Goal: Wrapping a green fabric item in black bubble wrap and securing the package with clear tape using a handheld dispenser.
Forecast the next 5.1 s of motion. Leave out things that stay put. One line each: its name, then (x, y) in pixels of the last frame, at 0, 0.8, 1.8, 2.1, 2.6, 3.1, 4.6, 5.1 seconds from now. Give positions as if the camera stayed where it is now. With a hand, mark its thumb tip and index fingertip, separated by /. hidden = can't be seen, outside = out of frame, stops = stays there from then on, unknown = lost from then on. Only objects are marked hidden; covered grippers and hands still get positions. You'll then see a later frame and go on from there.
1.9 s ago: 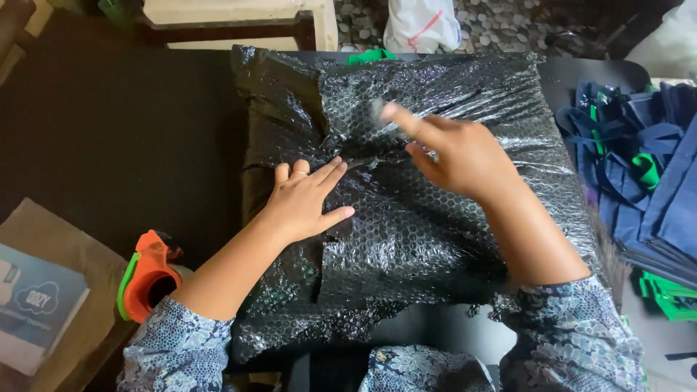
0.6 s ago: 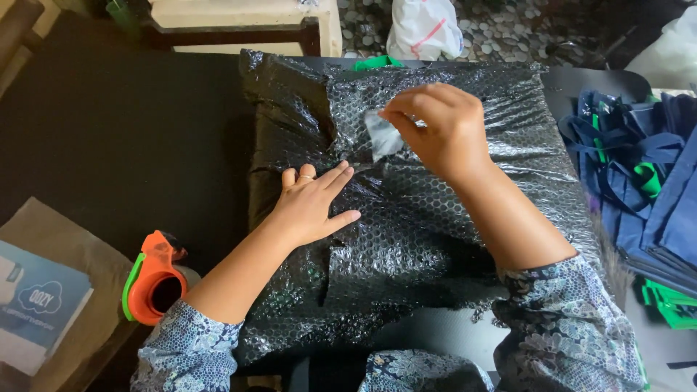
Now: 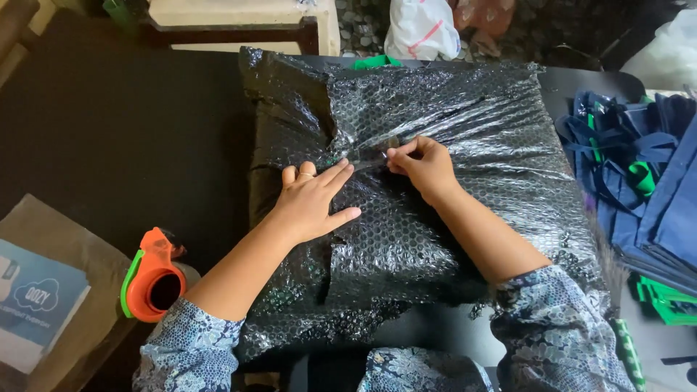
black bubble-wrapped package: (414, 201) (414, 201) (414, 201) (414, 201) (414, 201) (414, 201) (422, 196) (427, 193)
strip of clear tape: (370, 160) (363, 160) (353, 165) (346, 167) (355, 168) stops
left hand: (358, 211)/(349, 168) (355, 211)/(346, 157) (353, 208)/(345, 167) (339, 188)/(333, 170) (355, 205)/(346, 168) (356, 203)/(348, 172) (365, 317)/(368, 282) (359, 287)/(358, 265)
right hand: (391, 150)/(397, 155) (379, 158)/(388, 160) (363, 176)/(358, 164) (350, 208)/(351, 169) (348, 216)/(364, 156) (355, 208)/(387, 142) (440, 304)/(437, 285) (433, 290)/(430, 266)

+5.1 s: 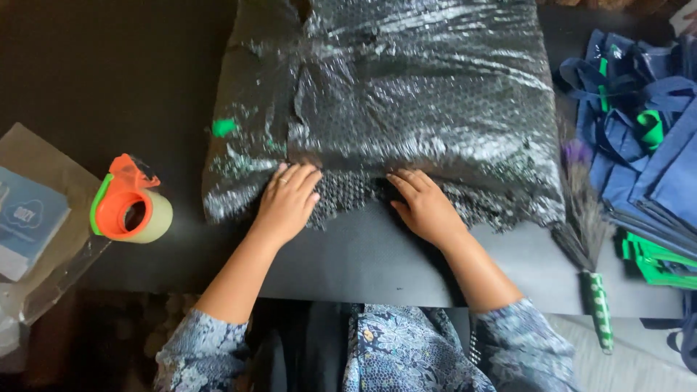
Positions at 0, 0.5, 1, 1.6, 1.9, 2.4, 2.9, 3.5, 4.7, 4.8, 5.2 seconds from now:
black bubble-wrapped package: (387, 87) (379, 109) stops
orange tape dispenser with clear tape roll: (130, 204) (130, 204) (104, 223) (371, 232) (386, 246) (387, 253) (383, 257) (383, 247) (392, 272) (392, 268) (392, 277)
left hand: (319, 195)/(321, 175) (195, 229)/(109, 202) (153, 232)/(95, 239) (399, 290)/(377, 227) (406, 299)/(383, 223) (407, 300)/(385, 223) (407, 306)/(384, 226) (394, 294)/(394, 267) (408, 315)/(398, 299) (408, 313)/(401, 292) (403, 324)/(399, 297)
right hand: (392, 204)/(390, 177) (452, 266)/(442, 243) (495, 254)/(482, 230) (488, 246)/(481, 222) (472, 241)/(487, 199) (407, 241)/(433, 192) (411, 246)/(408, 246) (424, 243)/(424, 249) (451, 304)/(463, 305) (467, 320)/(483, 322) (511, 296)/(532, 305)

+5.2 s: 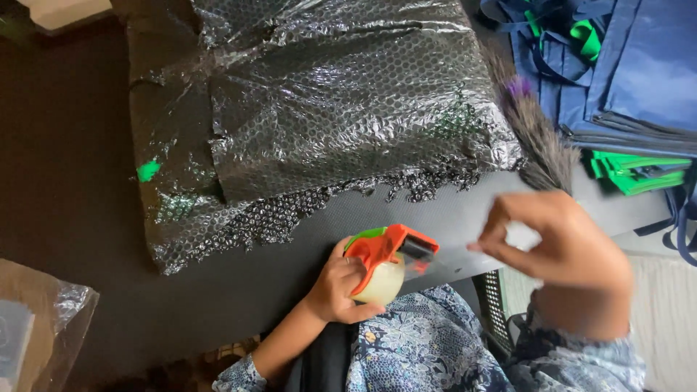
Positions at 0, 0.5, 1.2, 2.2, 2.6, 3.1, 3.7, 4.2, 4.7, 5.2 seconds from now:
orange tape dispenser with clear tape roll: (383, 265) (384, 266) (391, 270) (373, 263) (369, 263) (370, 268) (370, 267) (368, 260) (371, 255) (374, 260)
feather duster with green handle: (544, 158) (544, 158) (544, 158) (571, 140) (570, 158) stops
strip of clear tape: hidden hidden (433, 247) (629, 180) (692, 227) (632, 245) (618, 237) stops
left hand: (383, 309)/(376, 283) (388, 313)/(378, 284) (393, 314)/(367, 298) (376, 307)/(370, 279) (374, 306)/(367, 276) (374, 311)/(367, 281) (375, 312)/(368, 283) (374, 310)/(372, 273) (385, 302)/(372, 254) (393, 319)/(378, 268)
right hand: (472, 249)/(495, 252) (414, 207)/(434, 199) (425, 227)/(446, 231) (668, 182)/(654, 182) outside (633, 243)/(633, 264) (601, 228)/(607, 262) (637, 249)/(624, 273) (418, 249)/(436, 219) (390, 250)/(401, 252)

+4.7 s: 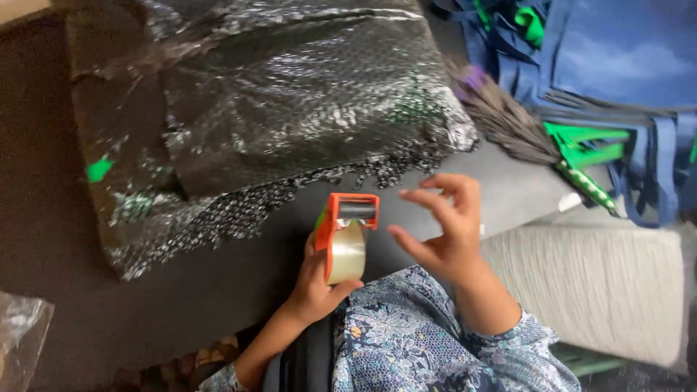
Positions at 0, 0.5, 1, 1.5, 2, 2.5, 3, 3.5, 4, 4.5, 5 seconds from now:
orange tape dispenser with clear tape roll: (345, 237) (349, 243) (345, 237) (357, 253) (354, 247) (355, 247) (350, 252) (351, 251) (350, 253) stops
strip of clear tape: hidden hidden hidden hidden hidden (382, 206) (395, 221) (549, 197) (539, 212) (549, 219) (549, 219)
left hand: (362, 283)/(346, 237) (371, 298)/(353, 250) (363, 282)/(353, 254) (364, 298)/(352, 268) (349, 291)/(346, 270) (351, 289)/(341, 273) (346, 295)/(348, 269) (345, 292)/(344, 272) (345, 294)/(343, 273) (346, 296)/(349, 271) (357, 301)/(356, 262)
right hand: (389, 224)/(404, 192) (362, 228)/(373, 229) (370, 246)/(382, 250) (403, 264)/(416, 263) (392, 189)/(416, 177) (371, 207)/(389, 205) (384, 222)/(399, 224) (554, 205)/(562, 230) (541, 213)/(549, 237) (581, 231)/(572, 236) (394, 245)/(413, 215)

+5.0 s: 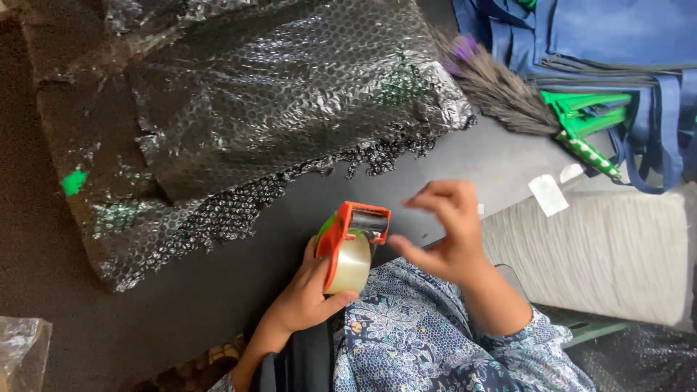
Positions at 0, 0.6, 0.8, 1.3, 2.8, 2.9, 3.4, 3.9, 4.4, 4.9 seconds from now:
strip of clear tape: hidden hidden hidden hidden (385, 214) (380, 208) (483, 199) (538, 212) (510, 204) (508, 204)
left hand: (356, 294)/(353, 254) (364, 306)/(350, 262) (366, 292)/(353, 262) (367, 305)/(360, 257) (355, 294)/(346, 277) (348, 296)/(345, 271) stops
right hand: (390, 236)/(407, 204) (372, 226)/(384, 229) (375, 224)/(384, 228) (371, 250)/(382, 241) (377, 207)/(399, 206) (374, 207)/(395, 208) (493, 187)/(515, 181) (544, 209)/(581, 172) (521, 203)/(541, 181) (512, 202)/(542, 180)

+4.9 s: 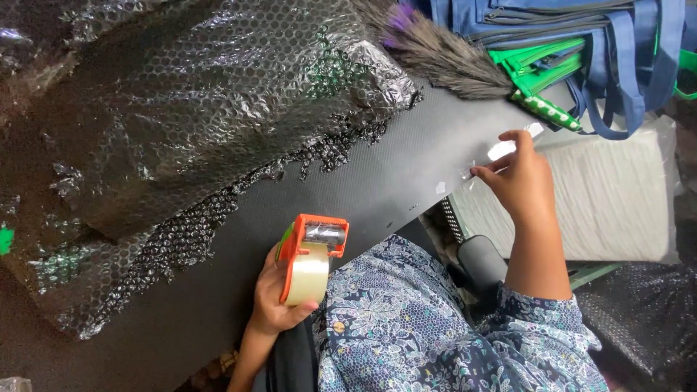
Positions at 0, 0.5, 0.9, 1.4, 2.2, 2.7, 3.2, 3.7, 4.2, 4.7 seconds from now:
orange tape dispenser with clear tape roll: (309, 259) (303, 257) (291, 247) (287, 235) (295, 251) (293, 249) (305, 248) (285, 253) stops
strip of clear tape: hidden hidden hidden hidden hidden (305, 192) (331, 204) (376, 184) (461, 198) (445, 191)
left hand: (314, 305)/(312, 279) (317, 305)/(313, 279) (319, 291)/(301, 261) (317, 276)/(295, 255) (307, 298)/(292, 283) (300, 295)/(293, 276) (312, 293)/(289, 290) (288, 303)/(287, 265) (286, 302)/(283, 272) (288, 304)/(284, 276)
right hand: (475, 172)/(501, 145) (463, 153)/(486, 136) (301, 238)/(297, 206) (306, 229)/(314, 236) (335, 214)/(360, 204) (302, 184)/(324, 176) (323, 193)/(345, 192) (380, 172)/(394, 164) (469, 195)/(470, 157) (444, 188)/(464, 167)

